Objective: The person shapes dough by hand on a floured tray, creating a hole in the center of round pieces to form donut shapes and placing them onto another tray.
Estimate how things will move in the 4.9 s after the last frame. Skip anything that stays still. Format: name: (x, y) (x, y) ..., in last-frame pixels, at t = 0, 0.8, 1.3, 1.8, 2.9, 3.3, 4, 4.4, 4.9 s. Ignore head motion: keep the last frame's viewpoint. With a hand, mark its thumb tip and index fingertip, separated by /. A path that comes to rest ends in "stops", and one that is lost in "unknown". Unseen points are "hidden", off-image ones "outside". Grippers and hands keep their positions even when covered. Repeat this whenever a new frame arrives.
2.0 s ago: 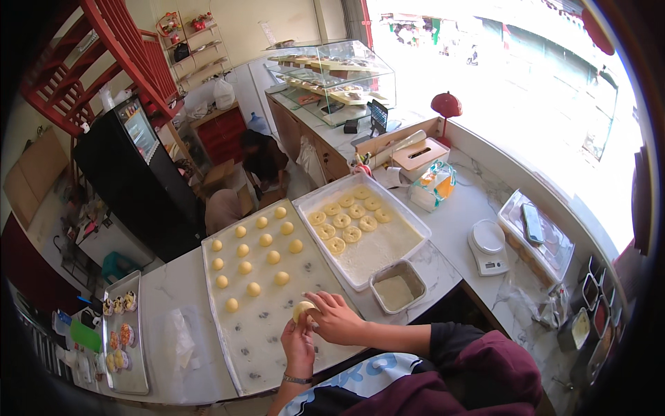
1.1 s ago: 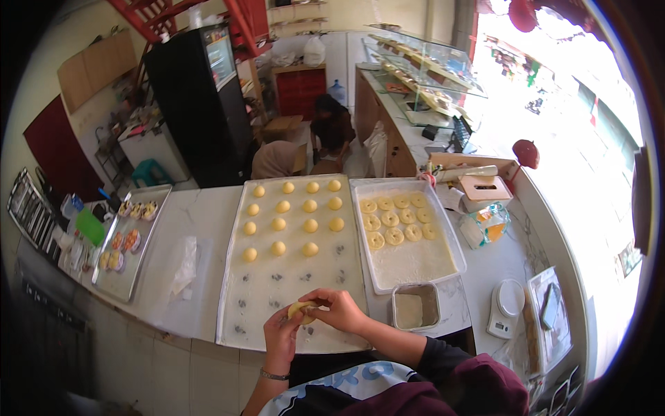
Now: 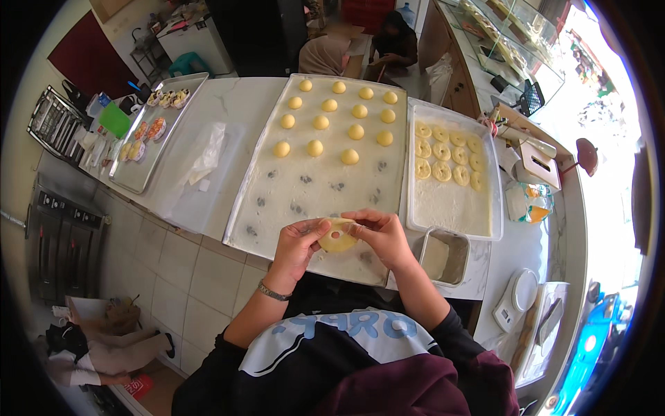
yellow dough piece: (336, 235) (319, 222) (291, 216) (258, 210) (170, 329) (155, 375) (125, 369) (105, 348) (89, 341)
left hand: (325, 224)/(329, 221) (313, 210)/(320, 214) (289, 202)/(297, 208) (253, 198)/(265, 201) (160, 330)/(167, 321) (149, 376)/(155, 369) (122, 370)/(125, 366) (103, 350)/(107, 347) (89, 342)/(90, 340)
right hand: (346, 231)/(339, 219) (332, 222)/(333, 209) (300, 218)/(302, 204) (264, 205)/(262, 190) (168, 325)/(161, 317) (152, 375)/(148, 373) (123, 367)/(123, 367) (102, 347)/(102, 347) (88, 339)/(88, 340)

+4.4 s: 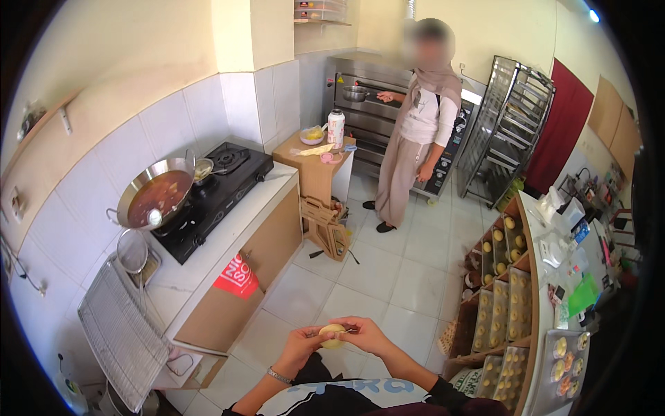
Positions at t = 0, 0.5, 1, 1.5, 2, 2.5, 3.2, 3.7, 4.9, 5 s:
yellow dough piece: (332, 335) (323, 248) (347, 206) (355, 186) (332, 179) (346, 177) (342, 177) hidden (342, 177) (342, 177)
blue-handled scissors: (345, 149) (345, 149) (345, 149) (345, 149) (346, 141) (350, 133) stops
dark brown mug: hidden hidden hidden (338, 124) (338, 124) (338, 124) (335, 130) (336, 134) stops
left hand: (330, 334)/(332, 331) (320, 247)/(322, 245) (346, 204)/(345, 205) (355, 182)/(354, 185) (332, 176)/(330, 179) (344, 174)/(341, 178) (340, 174)/(336, 178) unknown
right hand: (337, 336)/(331, 323) (326, 248)/(322, 239) (351, 207)/(345, 201) (357, 186)/(350, 183) (353, 152)/(351, 150) (336, 155)/(338, 149) (339, 145)/(342, 144) (340, 150)/(342, 148) (364, 166)/(364, 161) (364, 166)/(364, 162)

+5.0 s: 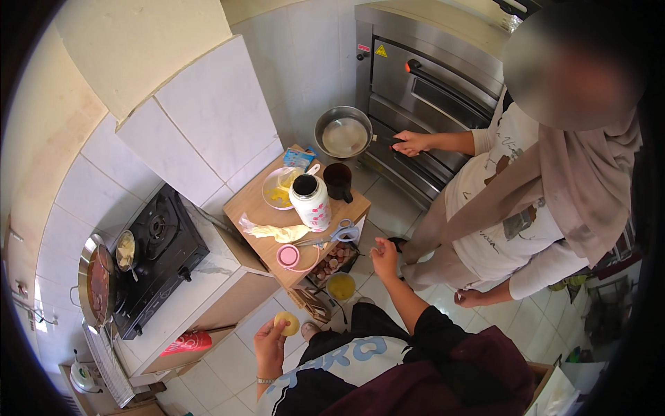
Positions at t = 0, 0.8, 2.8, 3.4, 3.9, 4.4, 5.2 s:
yellow dough piece: (287, 323) (289, 322) (293, 318) (293, 318) (294, 321) (273, 377) outside
left hand: (281, 323)/(282, 317) (283, 321)/(284, 315) (286, 317)/(287, 311) (287, 317)/(289, 310) (291, 321)/(291, 315) (268, 383)/(267, 373) outside

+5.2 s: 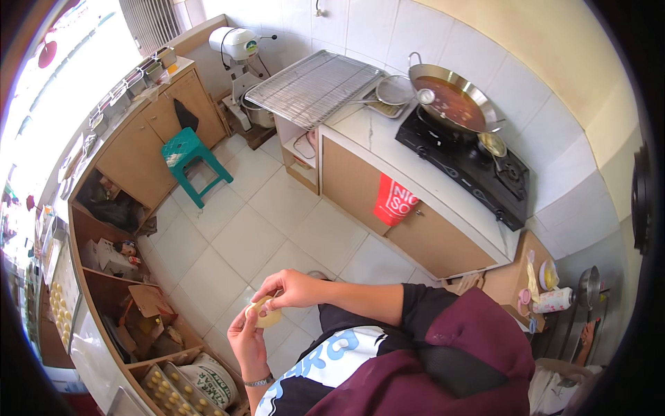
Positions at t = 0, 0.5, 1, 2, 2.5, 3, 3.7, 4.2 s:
yellow dough piece: (266, 311) (195, 214) (141, 203) (90, 204) (79, 210) (58, 234) (57, 262) (63, 272)
left hand: (252, 311)/(255, 303) (182, 218)/(190, 218) (135, 207)/(144, 208) (90, 207)/(95, 207) (78, 215)/(82, 215) (57, 230)/(57, 235) (60, 270)/(62, 275) (61, 271)/(64, 275)
right hand: (268, 310)/(253, 302) (197, 215)/(188, 210) (142, 202)/(139, 199) (95, 199)/(93, 202) (82, 209)/(79, 214) (61, 234)/(63, 242) (58, 262)/(59, 268) (64, 270)/(65, 274)

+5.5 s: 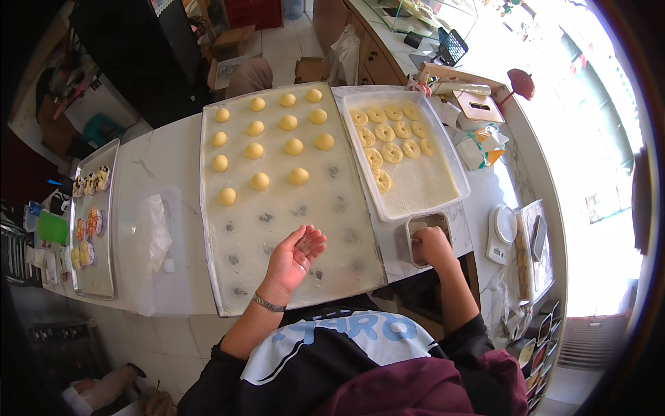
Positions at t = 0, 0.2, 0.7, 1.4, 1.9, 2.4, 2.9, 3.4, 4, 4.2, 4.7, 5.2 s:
yellow dough piece: (298, 176) (298, 176) (299, 177) (299, 178) (297, 178) (276, 235) (299, 238) (330, 251) (343, 254) stops
left hand: (298, 228)/(309, 229) (280, 226)/(305, 231) (221, 230)/(257, 223) (206, 261)/(221, 252) (213, 260)/(227, 252) (271, 241)/(281, 238) (301, 241)/(307, 236) (321, 251)/(316, 238) (333, 242)/(335, 234) (334, 241)/(337, 235) (334, 243)/(336, 239) (332, 244)/(336, 243)
right hand: (419, 243)/(417, 240) (409, 242)/(409, 230) (287, 196)/(295, 166) (317, 179)/(306, 172) (306, 184)/(304, 178) (284, 249)/(282, 232) (314, 252)/(308, 231) (335, 246)/(327, 232) (350, 248)/(340, 233) (354, 243)/(344, 230) (355, 245)/(346, 232) (354, 249)/(346, 237)

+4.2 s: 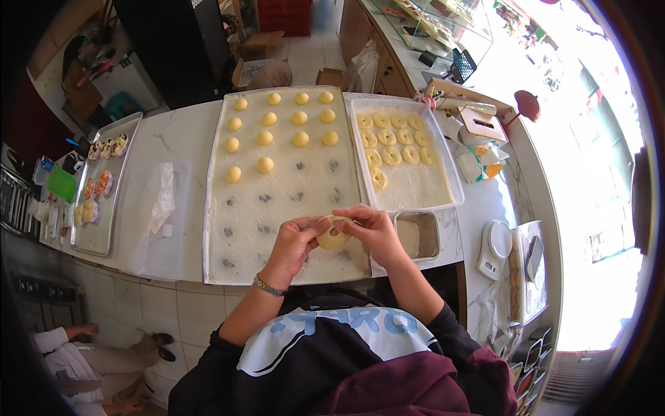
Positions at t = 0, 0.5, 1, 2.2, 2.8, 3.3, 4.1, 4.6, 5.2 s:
yellow dough piece: (332, 233) (332, 235) (330, 236) (311, 232) (326, 230) (393, 179) (400, 177) stops
left hand: (324, 221)/(328, 218) (324, 223)/(327, 223) (322, 224)/(326, 226) (306, 216)/(311, 223) (322, 261)/(329, 205) (324, 242)/(312, 199) (299, 236)/(294, 223) (300, 232)/(300, 224) (252, 197)/(294, 198)
right hand: (342, 226)/(335, 214) (343, 228)/(337, 217) (342, 233)/(336, 221) (317, 229)/(317, 212) (337, 221)/(325, 219) (399, 175)/(392, 172) (411, 178)/(408, 166) (409, 241)/(405, 238) (288, 235)/(290, 201)

